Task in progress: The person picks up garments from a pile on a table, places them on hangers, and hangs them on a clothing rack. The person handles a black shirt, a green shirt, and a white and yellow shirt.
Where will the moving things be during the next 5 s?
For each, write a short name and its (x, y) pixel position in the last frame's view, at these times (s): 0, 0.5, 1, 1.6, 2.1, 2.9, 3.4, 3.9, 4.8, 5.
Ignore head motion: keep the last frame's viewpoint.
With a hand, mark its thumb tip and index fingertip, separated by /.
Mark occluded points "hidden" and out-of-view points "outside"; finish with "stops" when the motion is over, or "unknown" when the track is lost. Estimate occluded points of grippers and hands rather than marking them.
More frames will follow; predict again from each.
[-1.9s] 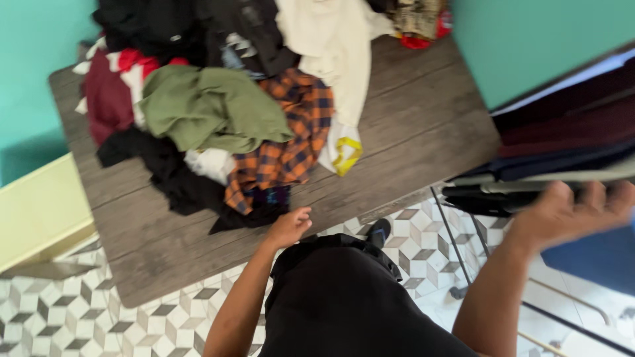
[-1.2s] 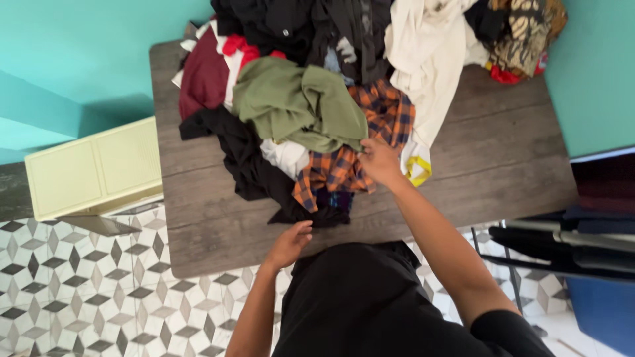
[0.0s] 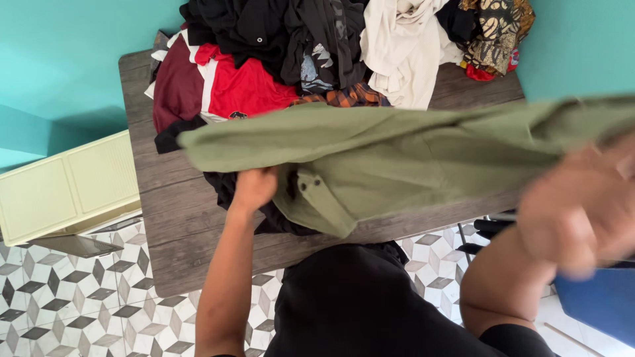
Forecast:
olive green button-up shirt: (367, 159) (324, 164) (338, 171) (326, 202) (316, 198) (413, 200) (374, 256) (338, 204) (326, 173) (323, 171)
left hand: (281, 163)/(283, 153) (298, 189)/(301, 189) (330, 215)/(323, 217) (335, 230)/(353, 211) (321, 192)/(316, 181) (304, 212)/(310, 199) (206, 217)/(219, 235) (245, 207)/(251, 198) (300, 236)/(288, 240) (297, 232)/(298, 226)
right hand: (557, 205)/(622, 149) (384, 202)/(382, 199) (405, 198)/(400, 181) (371, 259)/(361, 230) (331, 260)/(321, 221) (525, 202)/(543, 176) (506, 168)/(491, 155) (395, 176)/(387, 165) (396, 220)/(411, 204) (398, 224)/(409, 214)

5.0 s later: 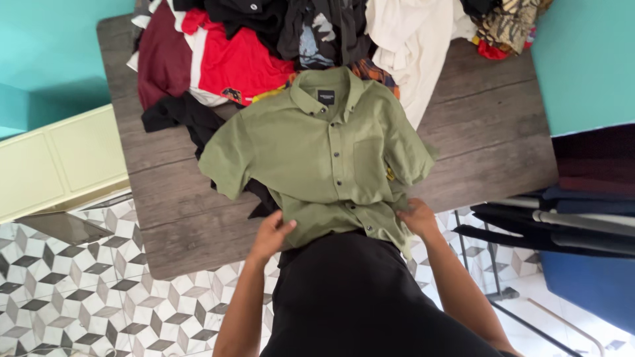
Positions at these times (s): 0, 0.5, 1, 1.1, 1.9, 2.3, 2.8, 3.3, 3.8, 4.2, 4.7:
olive green button-up shirt: (319, 159) (313, 131) (323, 144) (328, 147) (318, 176) (313, 178) stops
orange plastic hanger: hidden hidden hidden hidden hidden outside outside outside outside outside (465, 152)
left hand: (293, 222)/(294, 215) (219, 130)/(215, 126) (262, 220)/(257, 218) (269, 232)/(265, 231) (289, 240)/(273, 245) (345, 239)/(330, 235) (400, 268)/(389, 259) (415, 278)/(403, 268) (431, 292)/(420, 281) (417, 286)/(406, 276) (329, 229)/(319, 195)
right hand: (396, 212)/(407, 201) (427, 135)/(421, 119) (407, 195)/(411, 192) (410, 206)/(412, 205) (428, 233)/(431, 225) (576, 334)/(577, 332) outside outside outside outside (436, 236)/(427, 225)

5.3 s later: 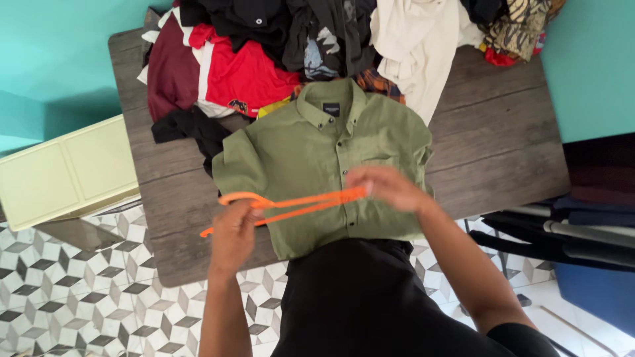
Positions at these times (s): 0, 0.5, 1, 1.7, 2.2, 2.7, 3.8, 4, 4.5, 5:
olive green button-up shirt: (327, 169) (332, 189) (326, 190) (334, 188) (353, 174) (345, 172) (333, 179) (325, 177) stops
orange plastic hanger: (278, 206) (287, 84) (358, 89) (343, 128) (358, 122) (339, 103) (291, 135) (281, 140) (296, 122) (330, 109)
left hand: (257, 207)/(261, 203) (244, 92)/(249, 81) (313, 75)/(322, 79) (295, 118)/(309, 109) (317, 119)/(318, 118) (299, 109)/(287, 110) (306, 125)/(292, 128) (289, 128)/(278, 125) (293, 143)/(276, 114) (255, 136)/(254, 133)
right hand: (362, 186)/(350, 179) (353, 112)/(364, 105) (374, 125)/(377, 120) (384, 111)/(373, 106) (446, 105)/(448, 73) (439, 88)/(450, 72) (330, 137)/(338, 125) (336, 138)/(344, 127) (382, 117)/(380, 106) (406, 122)/(398, 104)

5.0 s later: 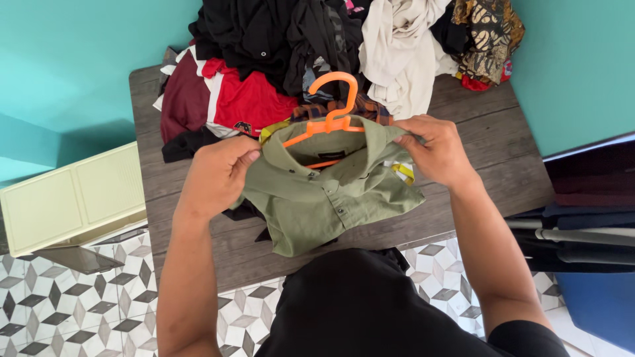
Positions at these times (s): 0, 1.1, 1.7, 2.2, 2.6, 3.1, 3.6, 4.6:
olive green button-up shirt: (327, 188) (355, 170) (289, 127) (346, 165) (442, 246) outside outside outside
orange plastic hanger: (327, 127) (213, 111) (271, 108) (285, 107) (604, 243) outside outside outside
left hand: (259, 151)/(259, 149) (192, 185)/(189, 176) (141, 178)/(135, 170) (224, 177)/(227, 162) (341, 200)/(353, 191) (463, 308)/(471, 312) (494, 319)/(504, 322) outside
right hand: (399, 139)/(390, 123) (506, 133)/(498, 114) (380, 210)/(362, 200) (421, 256)/(421, 250) (455, 304)/(466, 293) outside outside (570, 355)/(578, 344)

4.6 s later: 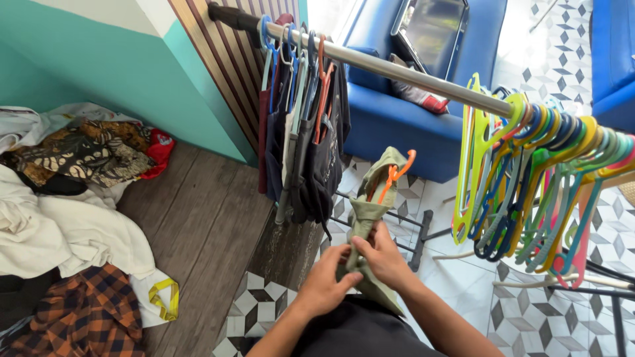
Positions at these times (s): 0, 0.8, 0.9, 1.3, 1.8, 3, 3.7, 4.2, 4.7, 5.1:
olive green button-up shirt: (371, 223) (333, 158) (336, 151) (329, 142) (325, 138) (337, 134) (334, 140) (337, 137) (340, 156) (340, 156)
orange plastic hanger: (392, 177) (340, 76) (341, 66) (331, 63) (329, 60) (337, 65) (329, 61) stops
left hand: (357, 276)/(350, 249) (324, 166)/(321, 167) (327, 153)/(323, 154) (319, 143)/(313, 145) (306, 138)/(302, 139) (324, 154)/(318, 146) (309, 212)/(304, 209) (307, 234)/(304, 236) (284, 256)/(281, 250) (213, 310)/(208, 305)
right hand: (355, 238)/(358, 223) (384, 213)/(388, 191) (408, 207)/(418, 188) (453, 197)/(479, 172) (448, 206)/(486, 172) (439, 212)/(473, 181) (404, 224)/(411, 199) unknown

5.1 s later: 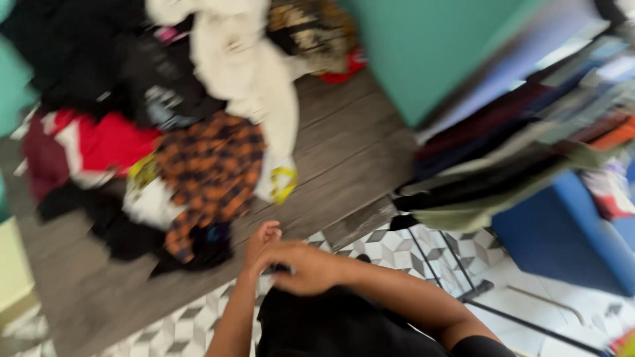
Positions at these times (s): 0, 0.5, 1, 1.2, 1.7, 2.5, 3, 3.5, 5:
orange and navy plaid shirt: (210, 174) (210, 174) (210, 174) (193, 140) (174, 125) (173, 63) stops
black shirt: (114, 228) (114, 228) (117, 205) (116, 207) (47, 185) (34, 145) stops
white and yellow jersey: (149, 196) (149, 196) (149, 196) (149, 196) (149, 196) (187, 176) (166, 189) (136, 235) (223, 185)
left hand: (280, 232)/(277, 224) (199, 252)/(176, 240) (198, 231)/(199, 229) (193, 235)/(194, 233) outside (197, 194)/(191, 181) (159, 268)/(152, 263) outside (187, 272)/(191, 263)
right hand: (276, 282)/(259, 273) (270, 239)/(265, 228) (248, 206)/(244, 184) (232, 203)/(205, 185) (229, 129)/(216, 121) (230, 198)/(221, 170) (223, 201)/(204, 169) (190, 202)/(194, 196) (258, 227)/(266, 220)

